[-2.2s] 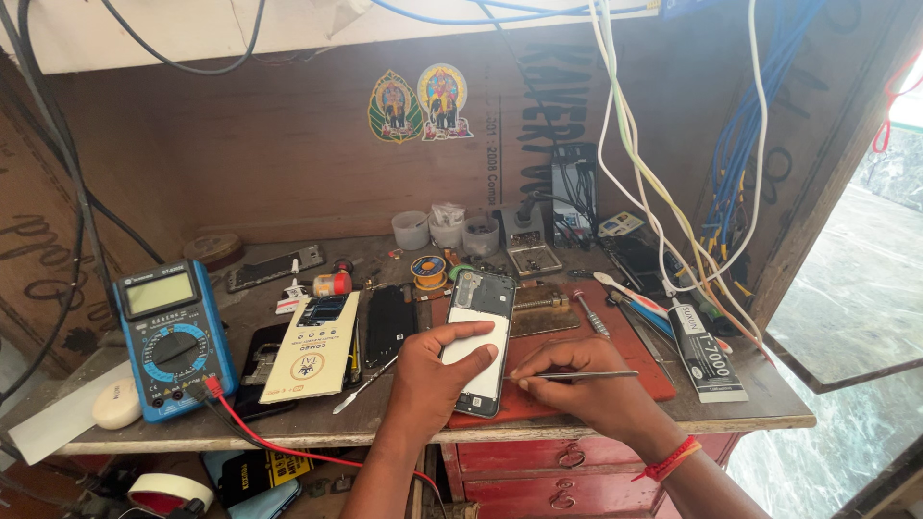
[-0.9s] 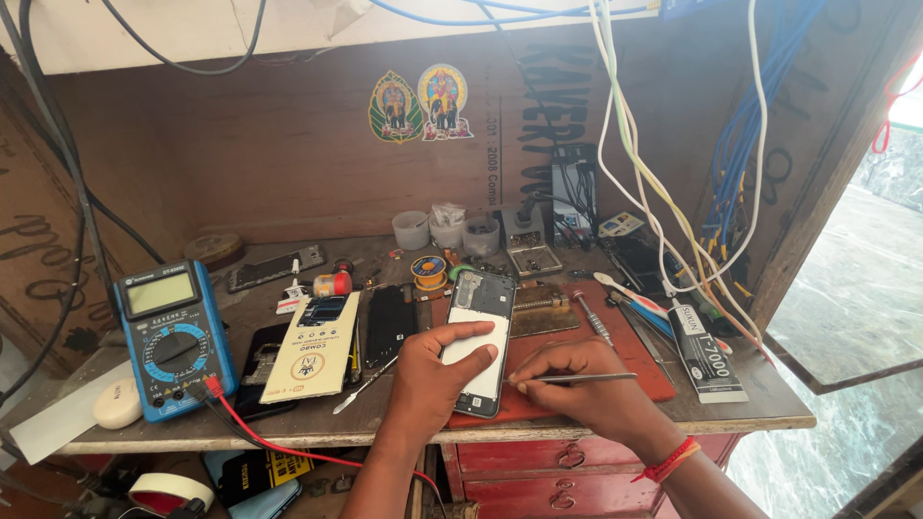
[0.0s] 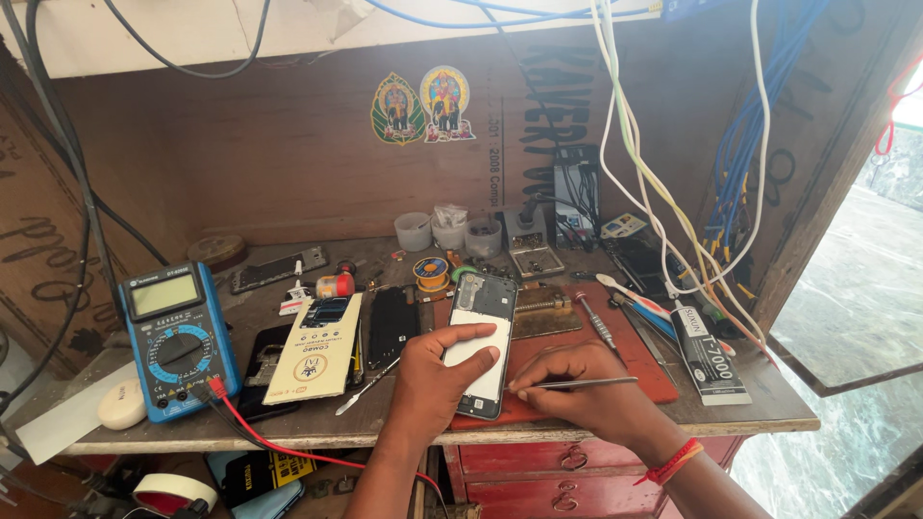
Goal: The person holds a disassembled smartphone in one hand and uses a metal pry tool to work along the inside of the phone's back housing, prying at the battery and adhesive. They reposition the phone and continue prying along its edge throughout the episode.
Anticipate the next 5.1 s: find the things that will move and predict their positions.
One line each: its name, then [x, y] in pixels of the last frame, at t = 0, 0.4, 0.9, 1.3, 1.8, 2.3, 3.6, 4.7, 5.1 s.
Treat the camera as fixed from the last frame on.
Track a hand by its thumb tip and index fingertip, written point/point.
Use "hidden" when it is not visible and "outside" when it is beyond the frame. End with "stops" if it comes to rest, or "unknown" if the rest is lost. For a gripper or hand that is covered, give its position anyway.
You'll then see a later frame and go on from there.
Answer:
thin metal pry tool: [573, 383] [574, 380] [577, 378] [573, 380] [570, 380] [565, 384] [566, 379] [554, 388] [572, 379]
right hand: [529, 396]/[518, 392] [531, 394]/[521, 390] [536, 392]/[525, 387] [529, 394]/[518, 390] [527, 394]/[517, 390] [517, 400]/[510, 397] [518, 389]/[510, 384] [506, 400]/[497, 394] [517, 390]/[511, 388]

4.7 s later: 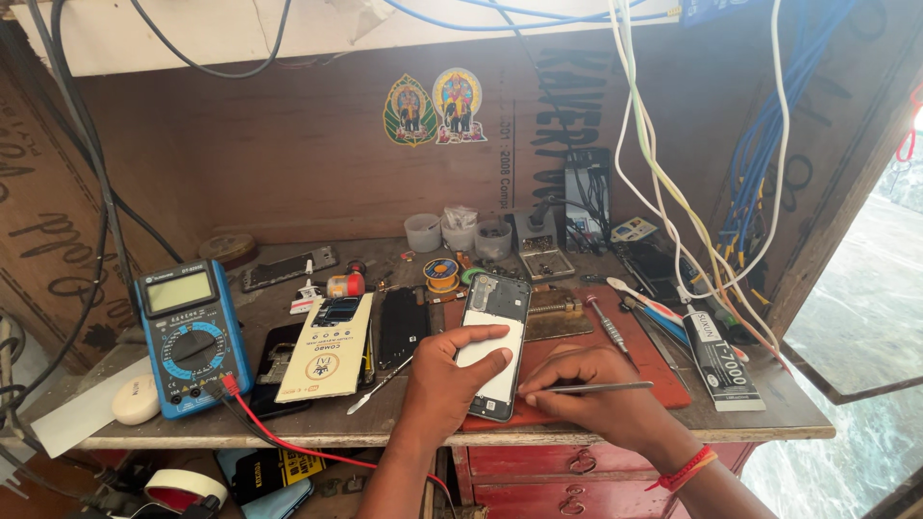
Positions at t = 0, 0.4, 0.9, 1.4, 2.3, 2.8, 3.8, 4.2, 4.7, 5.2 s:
thin metal pry tool: [584, 389] [602, 380] [628, 364] [616, 369] [583, 390] stops
right hand: [536, 400]/[527, 394] [546, 391]/[539, 389] [573, 354]/[565, 354] [566, 368]/[561, 359] [543, 397]/[554, 395] stops

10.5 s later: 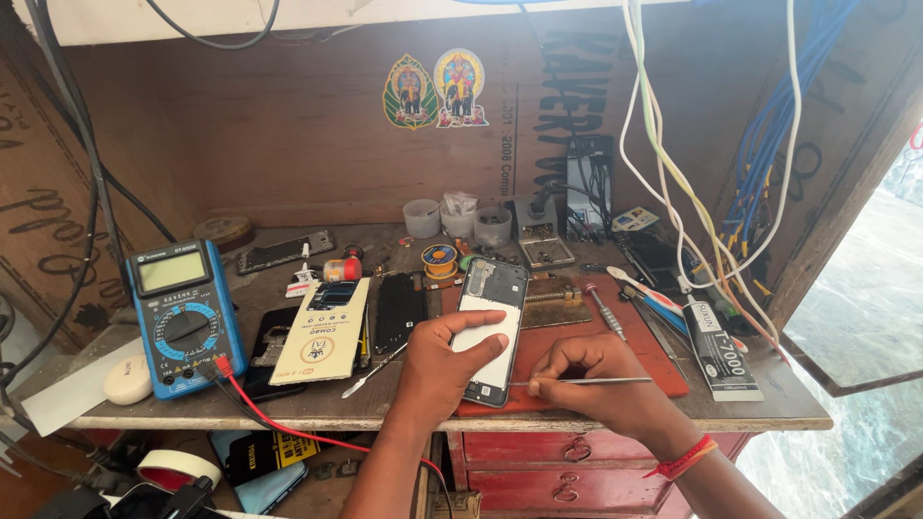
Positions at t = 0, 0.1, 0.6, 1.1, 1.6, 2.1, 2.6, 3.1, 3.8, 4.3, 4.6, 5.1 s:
right hand: [539, 388]/[550, 395] [539, 389]/[551, 395] [537, 384]/[547, 389] [535, 390]/[547, 397] [535, 387]/[545, 394] [536, 385]/[547, 394] [533, 390]/[543, 396] [530, 386]/[542, 393] [530, 390]/[542, 396] [537, 368]/[548, 368] stops

